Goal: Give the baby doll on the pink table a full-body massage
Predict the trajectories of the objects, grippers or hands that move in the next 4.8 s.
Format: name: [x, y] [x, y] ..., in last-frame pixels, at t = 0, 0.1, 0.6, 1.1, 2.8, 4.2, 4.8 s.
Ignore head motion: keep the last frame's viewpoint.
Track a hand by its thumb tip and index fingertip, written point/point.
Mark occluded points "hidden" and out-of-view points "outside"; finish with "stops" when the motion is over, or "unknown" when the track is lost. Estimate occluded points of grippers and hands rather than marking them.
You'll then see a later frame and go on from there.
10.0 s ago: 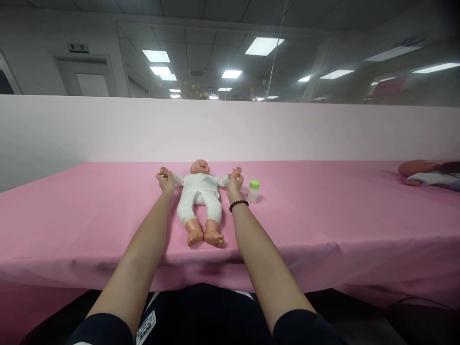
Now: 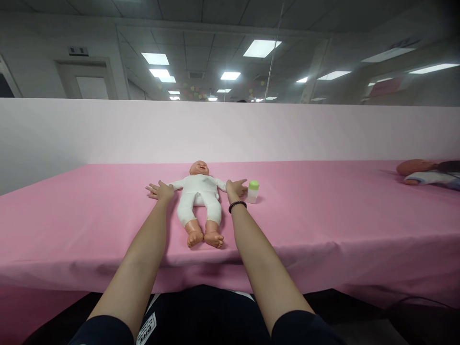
baby doll in white outfit: [199, 194] [199, 194] [199, 194] [199, 194] [201, 193] [200, 189] [201, 204]
small clear bottle with green cap: [253, 192] [253, 192] [259, 194] [269, 191] stops
right hand: [229, 183]/[247, 180] [229, 183]/[244, 179] [237, 183]/[246, 180] [240, 181]/[237, 179] [227, 193]/[226, 199] [224, 175]/[223, 176] [217, 168]/[219, 169]

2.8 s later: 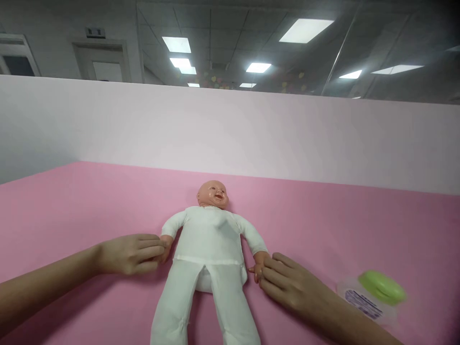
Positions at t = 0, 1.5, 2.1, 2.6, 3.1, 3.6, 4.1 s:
baby doll in white outfit: [209, 257] [209, 260] [207, 256] [209, 261] [207, 256] [207, 255] [206, 246]
right hand: [265, 277]/[262, 288] [263, 236]/[258, 235] [239, 196]/[242, 198] [277, 297]/[257, 290] [248, 194]/[247, 192] [251, 199]/[249, 198] [276, 228]/[283, 224]

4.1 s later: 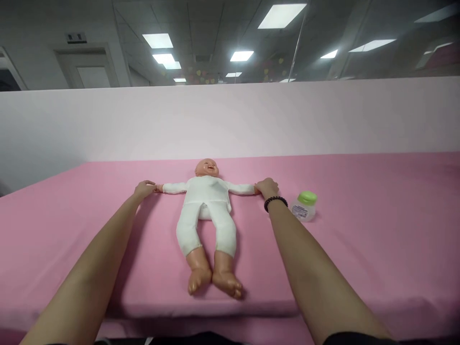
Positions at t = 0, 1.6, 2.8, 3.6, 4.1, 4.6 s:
left hand: [157, 189]/[154, 185] [192, 264]/[182, 273] [172, 230]/[160, 238] [161, 263]/[150, 268] [195, 204]/[189, 208] [166, 257]/[157, 254]
right hand: [257, 187]/[262, 184] [254, 186]/[257, 183] [248, 173]/[251, 170] unknown

